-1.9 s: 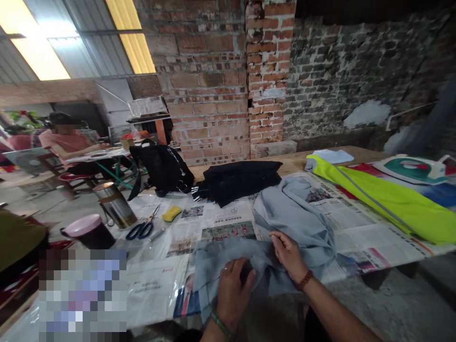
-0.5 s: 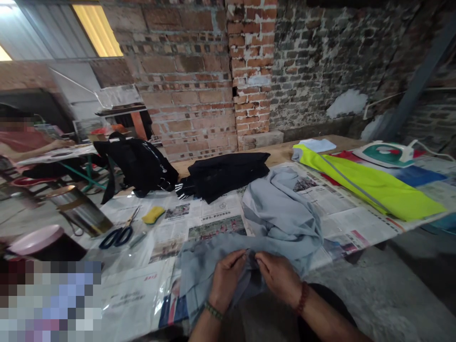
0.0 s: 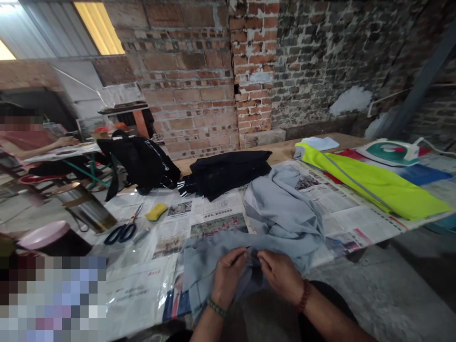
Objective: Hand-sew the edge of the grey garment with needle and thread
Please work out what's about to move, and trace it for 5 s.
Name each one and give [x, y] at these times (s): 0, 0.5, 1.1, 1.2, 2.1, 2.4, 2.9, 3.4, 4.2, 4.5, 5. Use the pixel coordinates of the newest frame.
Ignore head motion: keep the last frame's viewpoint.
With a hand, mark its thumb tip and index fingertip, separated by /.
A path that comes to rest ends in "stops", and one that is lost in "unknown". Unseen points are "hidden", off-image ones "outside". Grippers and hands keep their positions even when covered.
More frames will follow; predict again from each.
sewing needle with thread: hidden hidden [247, 240] [244, 247] [245, 247] [245, 252] [246, 239] [244, 234] [250, 188] [259, 169] [268, 149]
left hand: [247, 256]/[249, 252] [249, 259]/[252, 254] [247, 259]/[250, 253] [247, 259]/[251, 254] [246, 258]/[250, 256] [246, 259]/[248, 258] [248, 259]/[252, 259] [247, 256]/[247, 266] [242, 257]/[242, 258] stops
right hand: [262, 260]/[257, 262] [255, 256]/[250, 257] [252, 236]/[251, 244] [248, 245]/[246, 252] [246, 248]/[245, 251] [247, 256]/[244, 256] [246, 244]/[248, 241] [241, 232]/[246, 231] [249, 193]/[251, 193] [258, 174]/[260, 174] [266, 156]/[268, 154]

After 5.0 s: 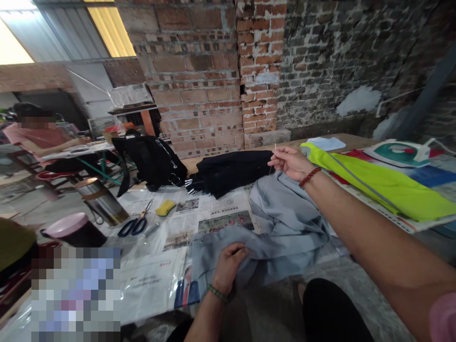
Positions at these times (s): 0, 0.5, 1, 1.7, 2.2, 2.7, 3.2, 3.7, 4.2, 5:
sewing needle with thread: [275, 147] [286, 129] [287, 131] [250, 237] [251, 240] [244, 225] [243, 223] [250, 249] [250, 248] [279, 215]
right hand: [273, 153]/[275, 152] [285, 136]/[286, 134] [286, 133]/[287, 131] [253, 237]/[251, 242] [255, 241]/[250, 245] [250, 236]/[243, 232] [256, 231]/[244, 229] [253, 255]/[251, 252] [251, 251]/[250, 254] [281, 215]/[280, 215]

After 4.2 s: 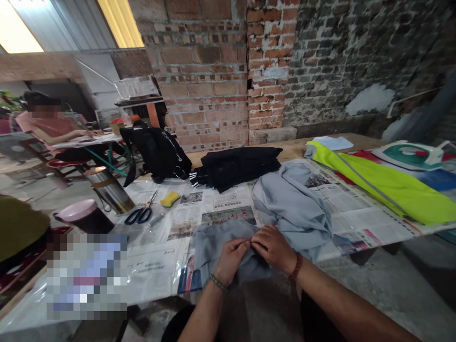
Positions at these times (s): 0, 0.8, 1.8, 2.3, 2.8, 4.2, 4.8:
sewing needle with thread: [252, 240] [283, 210] [426, 203] [384, 156] [295, 135] [276, 193] [252, 241]
left hand: [253, 244]/[255, 250] [253, 245]/[254, 249] [253, 245]/[253, 249] [252, 245]/[253, 248] [252, 246]/[253, 250] [243, 243]/[245, 246] [246, 244]/[246, 243]
right hand: [253, 244]/[252, 246] [285, 210]/[284, 210] [438, 207]/[440, 206] [385, 157]/[389, 158] [295, 134]/[297, 136] [279, 189]/[277, 191] [258, 247]/[255, 251]

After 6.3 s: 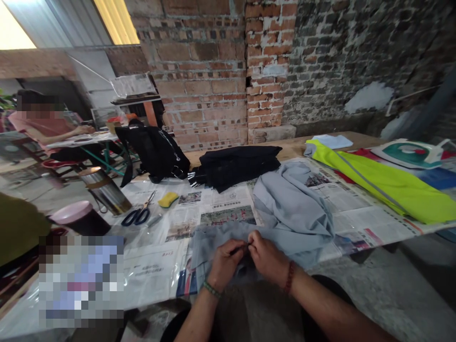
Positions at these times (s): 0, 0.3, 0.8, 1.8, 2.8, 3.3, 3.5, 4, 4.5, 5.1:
sewing needle with thread: [248, 243] [246, 239] [247, 245] [250, 186] [293, 158] [295, 153] [296, 150] [296, 150] [262, 182] [257, 222]
left hand: [246, 249]/[251, 247] [247, 248]/[249, 248] [247, 250]/[249, 250] [241, 243]/[241, 242] [241, 247]/[241, 247] [241, 248]/[242, 247] [241, 248]/[242, 247] [241, 248]/[242, 248] [241, 249]/[242, 249] [230, 249]/[232, 241]
right hand: [255, 247]/[250, 244] [252, 224]/[253, 229] [247, 242]/[245, 244] [250, 186]/[253, 187] [294, 158]/[294, 158] unknown

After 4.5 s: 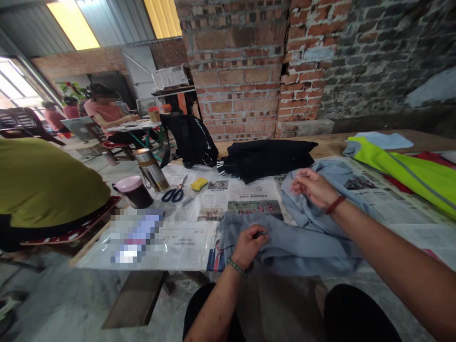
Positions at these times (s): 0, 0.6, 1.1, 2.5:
sewing needle with thread: [297, 174] [286, 214] stops
left hand: [269, 237]/[269, 236] [259, 234]/[261, 227] [154, 262]/[141, 254] [135, 258]/[111, 248]
right hand: [295, 179]/[297, 177] [285, 212]/[286, 213] stops

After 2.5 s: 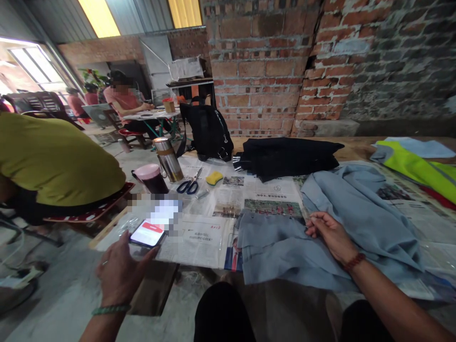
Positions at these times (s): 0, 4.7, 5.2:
right hand: [310, 218]/[310, 218] [321, 199]/[324, 197] [318, 201]/[318, 199]

